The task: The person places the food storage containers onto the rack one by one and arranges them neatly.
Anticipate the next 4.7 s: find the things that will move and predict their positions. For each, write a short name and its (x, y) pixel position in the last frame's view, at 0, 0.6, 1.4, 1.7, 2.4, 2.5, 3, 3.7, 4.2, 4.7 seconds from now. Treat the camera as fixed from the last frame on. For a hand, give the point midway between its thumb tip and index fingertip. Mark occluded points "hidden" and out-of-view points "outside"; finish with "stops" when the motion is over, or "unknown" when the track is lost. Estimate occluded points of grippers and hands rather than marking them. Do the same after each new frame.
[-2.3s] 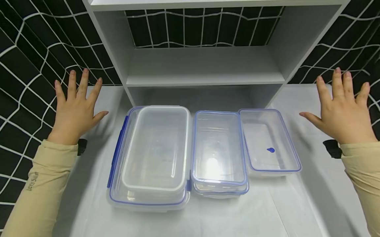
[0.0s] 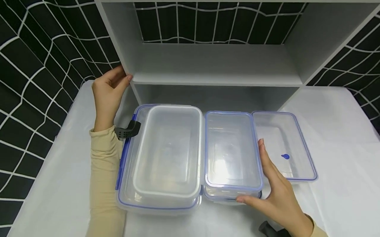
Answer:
right hand: (252, 168) (256, 166) (260, 165) (264, 164) (264, 164) (263, 164) (258, 166) (253, 163) (253, 162) (253, 158)

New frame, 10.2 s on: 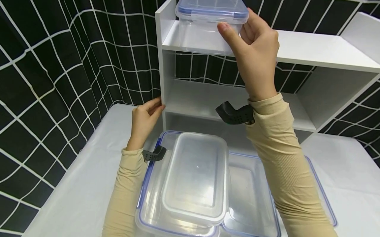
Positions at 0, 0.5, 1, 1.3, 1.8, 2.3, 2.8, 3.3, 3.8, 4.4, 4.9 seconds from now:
clear container with blue-rimmed lid: (210, 20) (198, 21) (197, 20) (192, 29) (192, 29) (192, 29) hidden hidden hidden hidden hidden
right hand: (233, 27) (224, 28) (220, 27) (228, 35) (238, 83) (252, 140) (242, 169) (228, 190) (221, 189) (222, 188) (224, 185)

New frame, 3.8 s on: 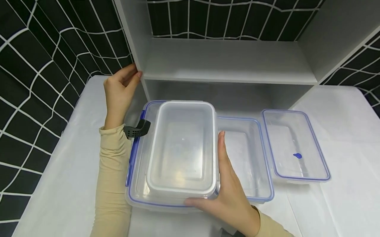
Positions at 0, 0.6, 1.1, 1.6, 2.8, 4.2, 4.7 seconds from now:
clear container with white-rimmed lid: (183, 148) (183, 148) (185, 145) (183, 146) (180, 150) (214, 132) (231, 124)
right hand: (210, 164) (210, 163) (212, 160) (213, 161) (209, 165) (242, 150) (258, 141)

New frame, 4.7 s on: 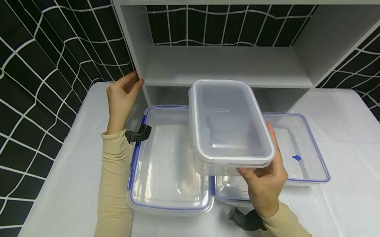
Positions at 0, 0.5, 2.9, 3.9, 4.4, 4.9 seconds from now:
clear container with white-rimmed lid: (229, 126) (245, 115) hidden hidden hidden outside
right hand: (255, 142) (271, 131) unknown

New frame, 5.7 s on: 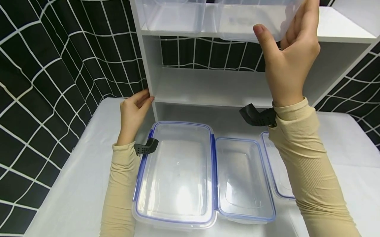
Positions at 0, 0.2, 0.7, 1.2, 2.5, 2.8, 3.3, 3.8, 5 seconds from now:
clear container with white-rimmed lid: (258, 12) (255, 12) (255, 11) (247, 30) (247, 30) (247, 30) hidden hidden hidden
clear container with blue valve on lid: (280, 167) (280, 167) (280, 167) (280, 167) (280, 167) (280, 167) (280, 167) (280, 167) (305, 150)
right hand: (282, 16) (279, 15) (278, 15) (282, 77) (300, 149) (303, 157) (316, 166) (318, 172) (309, 180)

